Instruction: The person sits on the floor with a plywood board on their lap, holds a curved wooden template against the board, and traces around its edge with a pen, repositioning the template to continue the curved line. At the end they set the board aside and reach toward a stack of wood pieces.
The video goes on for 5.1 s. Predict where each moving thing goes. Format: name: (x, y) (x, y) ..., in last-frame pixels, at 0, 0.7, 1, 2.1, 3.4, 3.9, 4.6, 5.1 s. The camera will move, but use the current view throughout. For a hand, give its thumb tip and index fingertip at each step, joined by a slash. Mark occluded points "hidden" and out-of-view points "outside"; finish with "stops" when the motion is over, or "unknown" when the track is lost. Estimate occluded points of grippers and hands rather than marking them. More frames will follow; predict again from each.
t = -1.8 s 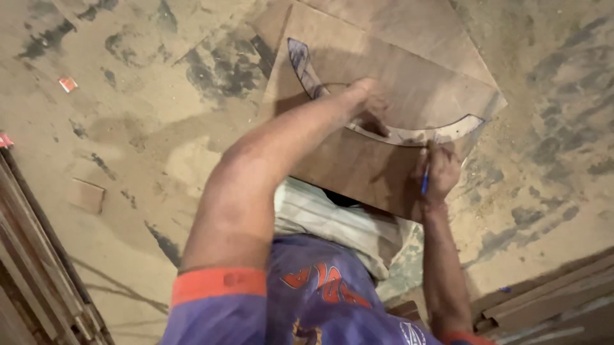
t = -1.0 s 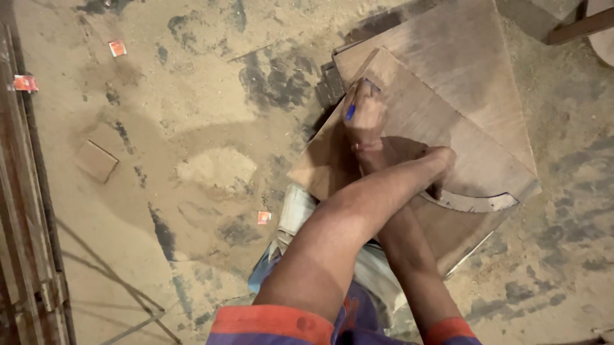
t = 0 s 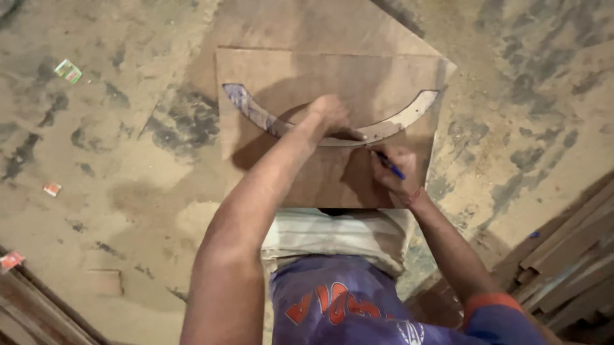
blue pen: (387, 163) (459, 116) (457, 113) (423, 129) (424, 157) (425, 154) (421, 151) (418, 152)
curved wooden template: (334, 140) (330, 140) (330, 140) (323, 138) (324, 166) (336, 164) stops
left hand: (356, 140)/(341, 129) (355, 141)/(325, 127) (357, 142)/(325, 126) (263, 117)/(230, 87) (264, 152)/(230, 119) (269, 149)/(233, 114) (269, 147)/(235, 118) (264, 149)/(260, 136)
right hand: (372, 153)/(372, 147) (442, 105)/(442, 102) (446, 98)/(447, 96) (425, 110)/(438, 92) (413, 142)/(436, 126) (413, 139)/(435, 123) (404, 139)/(432, 123) (403, 141)/(430, 123)

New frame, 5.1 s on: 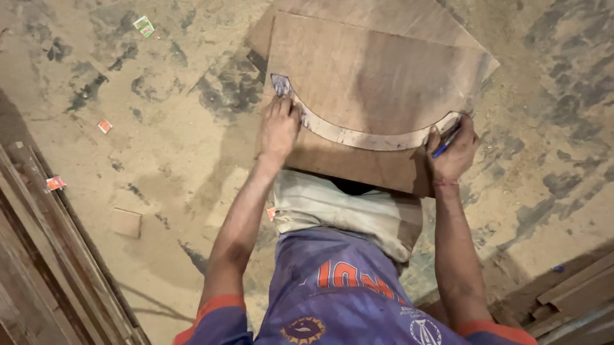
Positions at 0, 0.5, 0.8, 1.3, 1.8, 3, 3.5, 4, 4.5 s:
blue pen: (447, 142) (447, 142) (447, 143) (445, 150) (314, 58) (348, 119) (440, 125) (474, 99) (510, 125)
left hand: (298, 117)/(297, 105) (375, 176)/(373, 143) (370, 179)/(374, 146) (368, 169)/(377, 146) (375, 170)/(378, 157) (371, 168)/(377, 152) (364, 174)/(374, 148) (364, 178)/(373, 147) (356, 170)/(373, 145)
right hand: (434, 129)/(464, 114) (434, 130)/(461, 113) (434, 128)/(465, 115) (439, 127)/(458, 115) (288, 69)/(285, 65) (335, 127)/(332, 121) (436, 133)/(435, 129) (462, 111)/(456, 107) (478, 120)/(476, 113)

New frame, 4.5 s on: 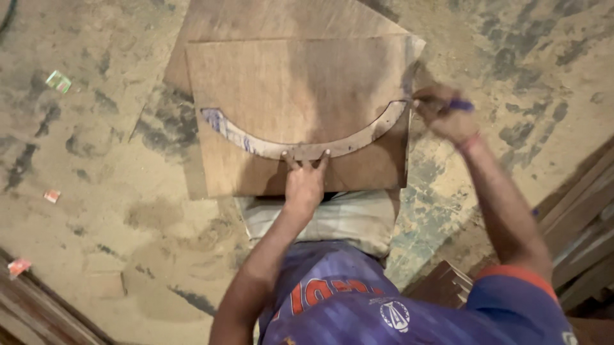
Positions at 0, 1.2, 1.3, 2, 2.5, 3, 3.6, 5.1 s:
blue pen: (449, 103) (254, 159) (239, 164) (203, 145) (218, 147) (200, 139) (315, 183) (408, 154)
curved wooden template: (306, 151) (326, 145) (328, 147) (335, 148) (333, 147) (334, 148) (322, 147) (305, 153)
left hand: (317, 178)/(327, 150) (342, 139)/(345, 136) (343, 141)/(345, 136) (353, 143)/(349, 136) (355, 146)/(347, 137) (356, 148)/(345, 138) (346, 151)/(330, 137) (330, 154)/(300, 140)
right hand: (418, 104)/(415, 98) (242, 159)/(235, 152) (221, 146)/(215, 139) (179, 125)/(179, 121) (194, 126)/(199, 121) (180, 121)/(181, 118) (299, 180)/(305, 170) (393, 132)/(395, 134)

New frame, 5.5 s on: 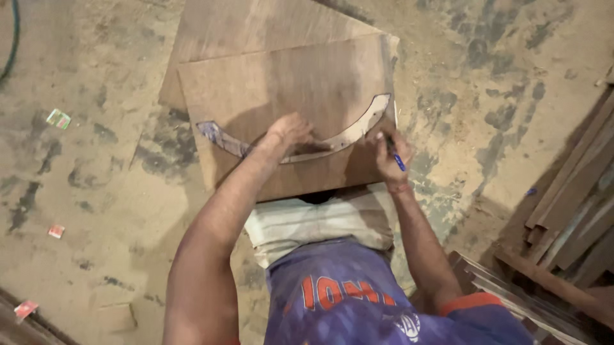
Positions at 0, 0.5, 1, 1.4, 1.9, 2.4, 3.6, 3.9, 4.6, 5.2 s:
blue pen: (395, 155) (385, 126) (391, 156) (395, 156) (395, 155) (396, 156) (391, 157) (392, 156) (393, 155) (342, 160)
curved wooden template: (301, 155) (296, 157) (307, 183) (308, 182) (313, 180) (313, 180) (306, 179) (309, 179) (312, 178) (317, 176)
left hand: (306, 142)/(323, 142) (239, 136)/(214, 117) (238, 172)/(222, 150) (241, 178)/(207, 157) (243, 179)/(209, 156) (244, 178)/(210, 156) (239, 177)/(210, 156) (245, 178)/(234, 166) (331, 207)/(320, 176) (318, 192)/(326, 171)
right hand: (381, 135)/(382, 130) (371, 114)/(382, 91) (376, 144)/(393, 124) (377, 143)/(397, 123) (377, 143)/(396, 123) (378, 144)/(399, 124) (371, 144)/(394, 125) (372, 144)/(393, 125) (374, 144)/(396, 124) (323, 147)/(322, 128)

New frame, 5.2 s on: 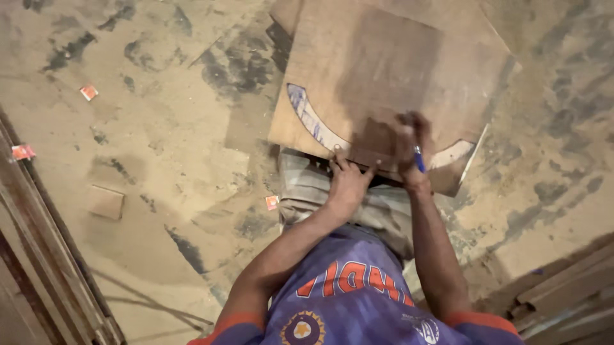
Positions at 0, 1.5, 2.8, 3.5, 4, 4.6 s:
blue pen: (417, 153) (328, 92) (461, 144) (490, 135) (471, 184) (440, 189)
curved wooden template: (367, 160) (370, 164) (358, 158) (354, 157) (356, 156) (369, 159)
left hand: (362, 175)/(378, 160) (372, 192)/(381, 161) (350, 179)/(372, 162) (350, 179)/(368, 162) (344, 170)/(367, 160) (370, 157)/(367, 159)
right hand: (406, 132)/(412, 114) (313, 95)/(309, 88) (450, 151)/(452, 149) (473, 142)/(467, 134) (457, 162)/(459, 153) (435, 169)/(443, 155)

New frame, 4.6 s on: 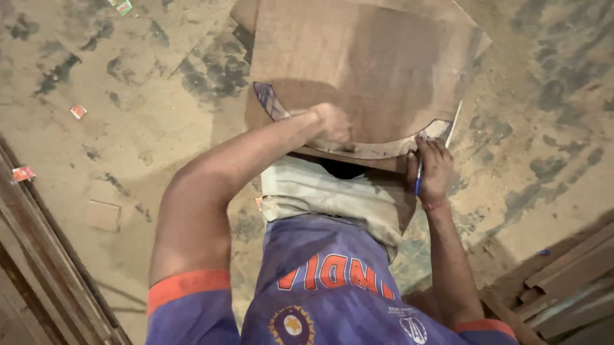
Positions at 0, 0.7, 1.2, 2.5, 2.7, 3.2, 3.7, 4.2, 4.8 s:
blue pen: (419, 172) (328, 190) (273, 128) (310, 187) (342, 191) (427, 173) (463, 153) (457, 155) (373, 203)
curved wooden template: (347, 149) (351, 151) (365, 158) (347, 157) (346, 156) (337, 157) (338, 153) stops
left hand: (347, 147)/(346, 150) (378, 155)/(372, 156) (371, 161)/(364, 160) (378, 164)/(365, 155) (372, 164)/(358, 153) (359, 159)/(340, 148) (363, 160)/(344, 141) (361, 160)/(356, 147) (349, 145)/(364, 153)
right hand: (412, 153)/(419, 138) (319, 174)/(316, 163) (264, 115)/(261, 100) (306, 174)/(306, 167) (336, 176)/(335, 169) (415, 157)/(417, 155) (453, 134)/(454, 131) (446, 137)/(447, 136) (357, 181)/(360, 178)

